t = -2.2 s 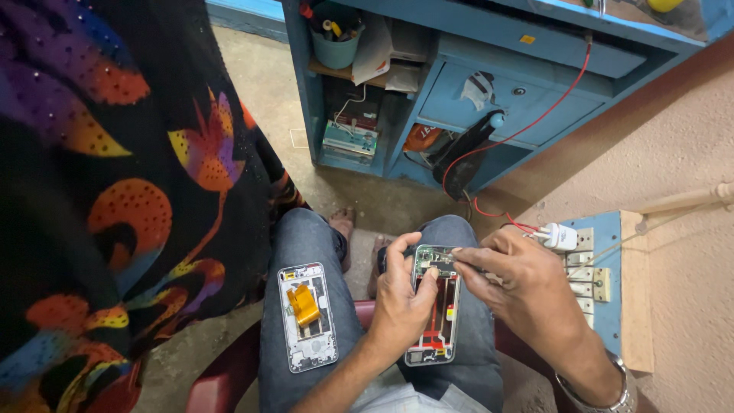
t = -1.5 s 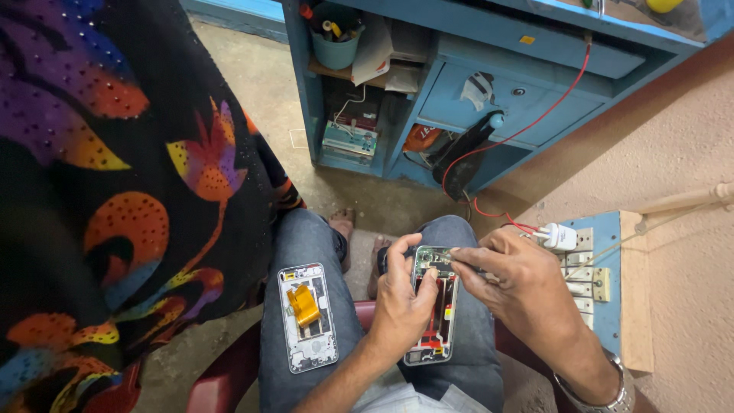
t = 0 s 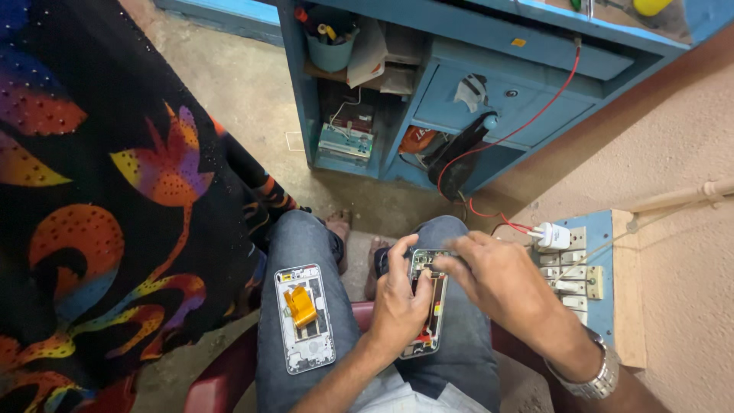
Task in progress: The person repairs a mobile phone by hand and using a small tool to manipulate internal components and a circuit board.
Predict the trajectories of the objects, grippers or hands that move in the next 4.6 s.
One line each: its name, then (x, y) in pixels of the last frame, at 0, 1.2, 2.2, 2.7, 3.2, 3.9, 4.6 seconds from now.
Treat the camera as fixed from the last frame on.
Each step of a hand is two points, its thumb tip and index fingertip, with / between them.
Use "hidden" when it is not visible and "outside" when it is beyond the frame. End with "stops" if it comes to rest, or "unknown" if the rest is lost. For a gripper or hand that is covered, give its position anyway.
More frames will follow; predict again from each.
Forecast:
opened phone with green circuit board: (424, 303) (422, 302) (425, 293) (422, 297) (425, 305) (426, 311) (446, 311)
small grey precision screwdriver: (450, 257) (452, 263) (471, 253) (481, 248) (499, 279) (473, 259) (479, 244)
left hand: (424, 273)/(411, 235) (422, 270)/(409, 234) (420, 264)/(407, 226) (417, 263)/(396, 229) (421, 266)/(400, 231) (425, 275)/(405, 238) (408, 288)/(419, 242)
right hand: (442, 261)/(458, 254) (440, 266)/(447, 232) (436, 250)/(447, 222) (470, 253)/(469, 246) (487, 281)/(483, 273) (451, 269)/(450, 271) (463, 256)/(457, 260)

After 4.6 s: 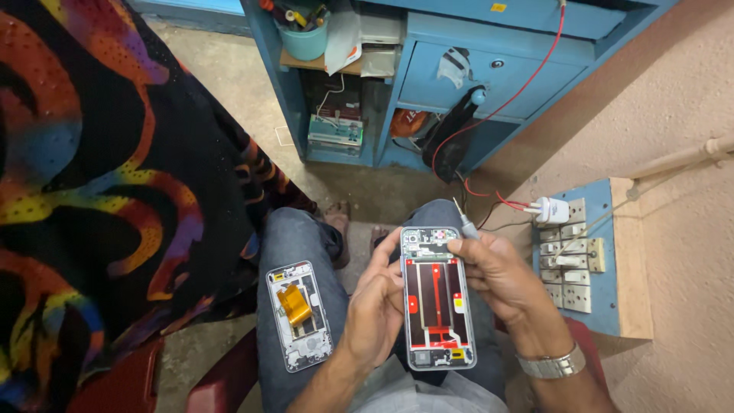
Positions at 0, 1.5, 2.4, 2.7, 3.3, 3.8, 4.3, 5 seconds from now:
opened phone with green circuit board: (437, 298) (416, 296) (414, 297) (410, 293) (406, 296) stops
small grey precision screwdriver: (468, 227) (489, 265) (463, 263) (455, 262) stops
left hand: (395, 279)/(405, 231) (418, 248)/(410, 242) (417, 249)/(408, 245) (416, 252)/(405, 246) (409, 254)/(399, 248) stops
right hand: (452, 241)/(446, 245) (493, 279)/(494, 255) (467, 282)/(465, 260) (459, 276)/(462, 253) (446, 273)/(456, 253) (445, 273)/(459, 243) (443, 268)/(453, 239) (441, 267)/(452, 243)

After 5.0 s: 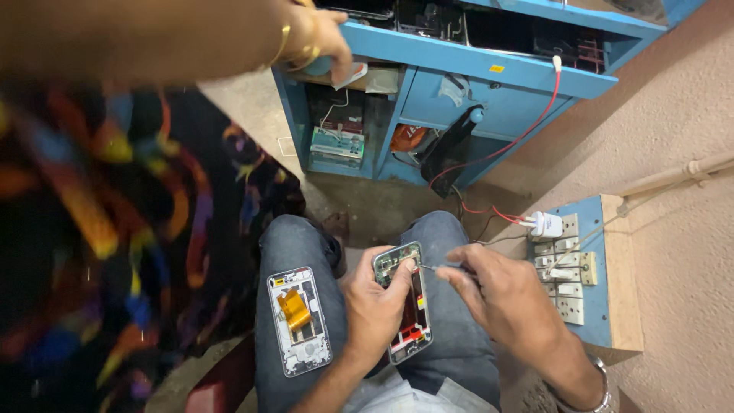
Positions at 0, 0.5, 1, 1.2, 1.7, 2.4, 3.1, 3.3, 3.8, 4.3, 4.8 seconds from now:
opened phone with green circuit board: (405, 302) (414, 322) (425, 333) (423, 330) (424, 334) (430, 330) (429, 321) (429, 317) (438, 317) (449, 321) (435, 321)
small grey precision screwdriver: (452, 270) (484, 247) (463, 252) (461, 254) (466, 256) (469, 251) (464, 245) (466, 241) (467, 241) (474, 244) (475, 246)
left hand: (408, 262)/(401, 256) (416, 270)/(411, 263) (412, 272)/(419, 272) (412, 272)/(420, 275) (415, 273)/(422, 275) (400, 277)/(410, 275) (389, 261)/(408, 271) (392, 277)/(402, 283) (396, 277)/(410, 273) (405, 280)/(418, 276) (413, 281)/(423, 282)
right hand: (443, 276)/(455, 252) (488, 266)/(475, 252) (443, 271)/(440, 268) (443, 271)/(438, 270) (443, 271)/(439, 273) (445, 265)/(443, 268) (443, 259)/(440, 263) (445, 253)/(443, 259) (447, 254)/(435, 260) (455, 256)/(442, 263) (451, 258)/(453, 265)

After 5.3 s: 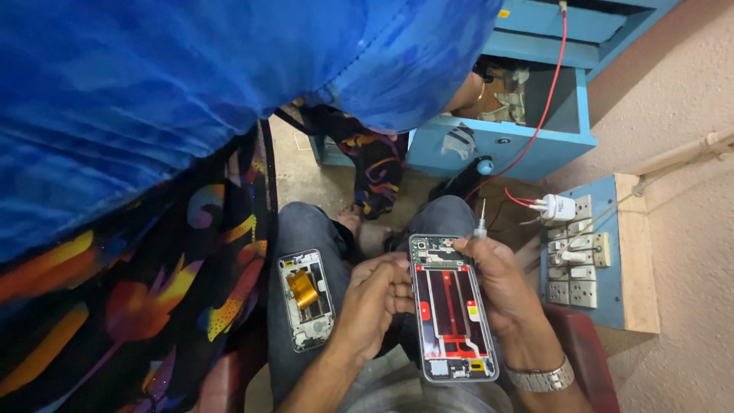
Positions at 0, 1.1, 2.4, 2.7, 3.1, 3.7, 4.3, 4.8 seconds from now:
opened phone with green circuit board: (451, 306) (446, 304) (436, 303) (430, 297) (430, 301) (438, 306) (441, 303) (435, 294)
small grey precision screwdriver: (481, 228) (480, 229) (486, 231) (461, 285) (451, 280) (450, 281) (454, 277) (476, 273)
left hand: (398, 264)/(414, 262) (400, 260)/(414, 264) (408, 281)/(421, 252) (405, 278)/(415, 247) (406, 282)/(417, 250) (410, 285)/(423, 253) (412, 283)/(422, 251) (412, 280)/(422, 244)
right hand: (461, 243)/(449, 249) (460, 241)/(449, 249) (470, 236)/(463, 238) (463, 292)/(465, 267) (442, 290)/(445, 264) (446, 295)/(445, 272) (450, 295)/(448, 268) (472, 289)/(472, 257)

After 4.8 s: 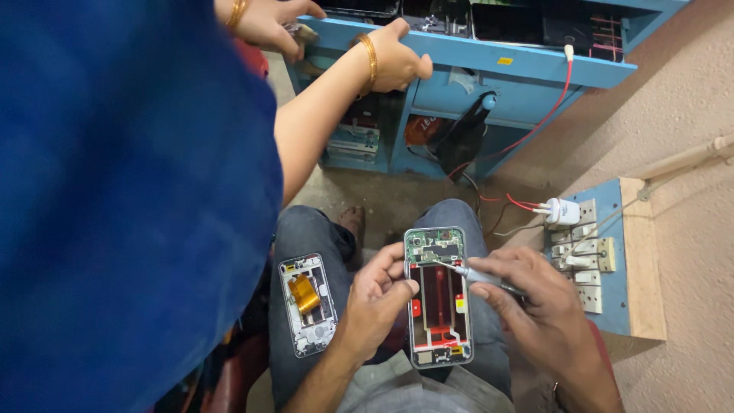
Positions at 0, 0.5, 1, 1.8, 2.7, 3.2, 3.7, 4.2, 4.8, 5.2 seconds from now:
opened phone with green circuit board: (438, 297) (435, 299) (438, 298) (443, 292) (472, 310) (473, 313) (462, 302) (445, 294) stops
small grey precision screwdriver: (479, 276) (480, 273) (486, 269) (484, 259) (509, 248) (511, 251) (503, 256) (485, 254) (474, 251) (470, 251)
left hand: (415, 284)/(424, 247) (423, 267)/(431, 250) (426, 270)/(432, 254) (437, 262)/(438, 251) (454, 285)/(439, 237) (456, 288)/(439, 235) (451, 286)/(435, 226) (441, 267)/(433, 231) stops
right hand: (475, 292)/(475, 261) (478, 286)/(477, 258) (486, 278)/(485, 257) (474, 261)/(479, 246) (522, 238)/(512, 247) (521, 242)/(512, 249) (509, 253)/(504, 251) (472, 260)/(477, 244) (463, 256)/(467, 240) (460, 259)/(463, 241)

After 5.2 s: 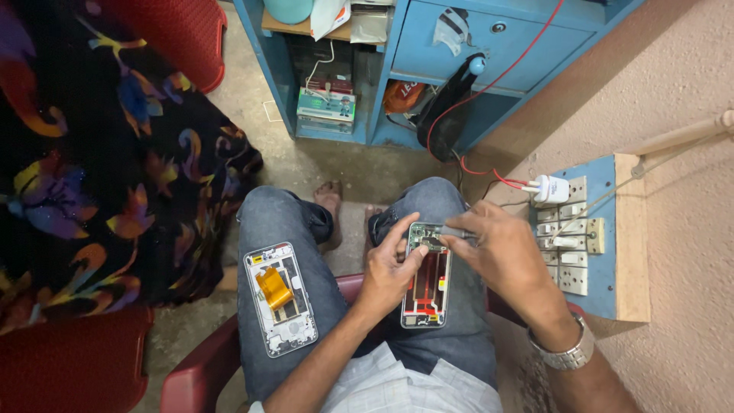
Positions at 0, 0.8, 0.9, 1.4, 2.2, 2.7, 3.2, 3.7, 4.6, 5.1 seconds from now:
opened phone with green circuit board: (427, 275) (429, 277) (428, 275) (429, 277) (428, 275) (429, 270) (430, 247) (431, 260) stops
small grey precision screwdriver: (456, 233) (440, 226) (441, 225) (438, 228) (440, 230) (509, 154) (498, 22) outside (471, 230) (470, 231)
right hand: (446, 242)/(449, 223) (437, 231)/(445, 223) (437, 235)/(440, 222) (436, 232)/(441, 218) (443, 235)/(437, 225) (493, 165)/(488, 145) outside outside (473, 241)/(476, 227) (470, 240)/(472, 227)

